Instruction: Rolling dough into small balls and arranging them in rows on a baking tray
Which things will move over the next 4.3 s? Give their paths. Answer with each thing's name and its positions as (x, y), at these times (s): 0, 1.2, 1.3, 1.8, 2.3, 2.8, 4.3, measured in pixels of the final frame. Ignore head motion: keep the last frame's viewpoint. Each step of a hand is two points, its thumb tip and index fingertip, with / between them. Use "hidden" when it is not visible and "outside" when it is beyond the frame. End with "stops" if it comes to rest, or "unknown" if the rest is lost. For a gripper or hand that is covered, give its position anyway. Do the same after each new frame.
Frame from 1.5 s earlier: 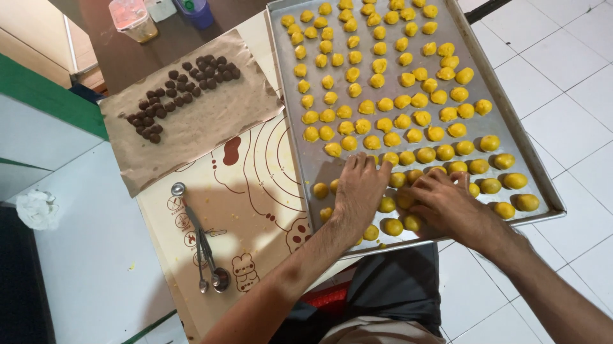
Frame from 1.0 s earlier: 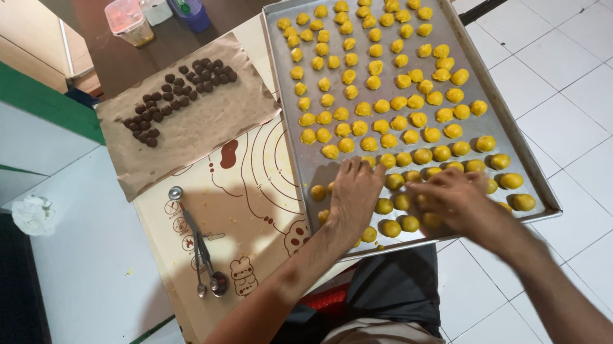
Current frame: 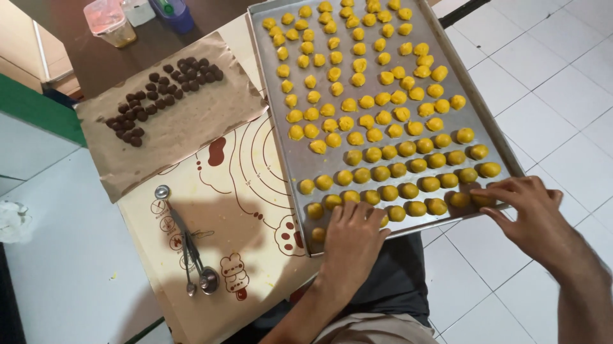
yellow dough ball: (362, 175) (362, 175) (362, 175) (362, 175) (362, 175) (364, 170) (273, 268)
left hand: (387, 231)/(380, 211) (404, 223)/(394, 203) (403, 223)/(394, 203) (347, 235)/(337, 215) (227, 306)/(220, 290) (244, 299)/(243, 287) (235, 239)/(263, 203)
right hand: (483, 215)/(474, 191) (440, 218)/(427, 199) (439, 216)/(429, 199) (455, 218)/(446, 192) (440, 214)/(428, 192) (372, 182)/(362, 167) (287, 280)/(263, 256)

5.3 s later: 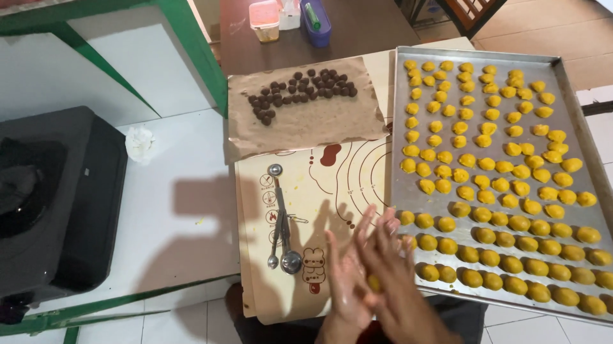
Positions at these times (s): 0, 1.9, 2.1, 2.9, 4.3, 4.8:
yellow dough ball: (374, 283) (394, 264) hidden hidden (392, 258) (397, 265)
left hand: (328, 234)/(376, 206) (370, 240)/(402, 216) (361, 225)/(405, 203) (387, 237)/(420, 215) (372, 218)/(412, 208) (373, 217)/(428, 215)
right hand: (363, 300)/(355, 239) (376, 285)/(368, 222) (373, 309)/(357, 238) (377, 278)/(373, 213) (399, 269)/(383, 222) (416, 290)/(399, 254)

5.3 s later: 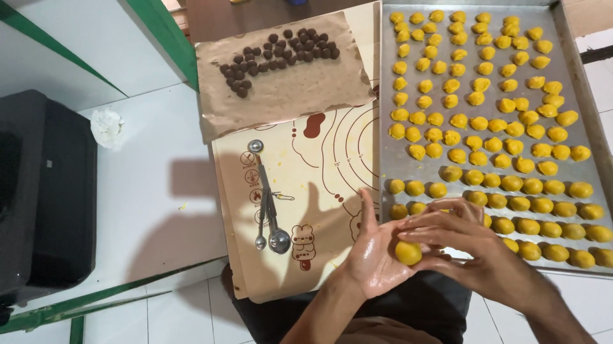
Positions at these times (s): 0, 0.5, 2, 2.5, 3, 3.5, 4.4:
yellow dough ball: (408, 252) (428, 243) hidden (455, 197) stops
left hand: (359, 191)/(444, 215) (426, 258)/(426, 228) (444, 198)/(458, 180) (438, 217)/(456, 204) (450, 216)/(454, 208) (372, 200)/(362, 195) (382, 212)/(383, 198)
right hand: (417, 274)/(398, 238) (434, 255)/(423, 231) (557, 263)/(552, 249) (547, 267)/(542, 255) (540, 269)/(534, 255) (526, 249)/(524, 235) (479, 233)/(477, 213)

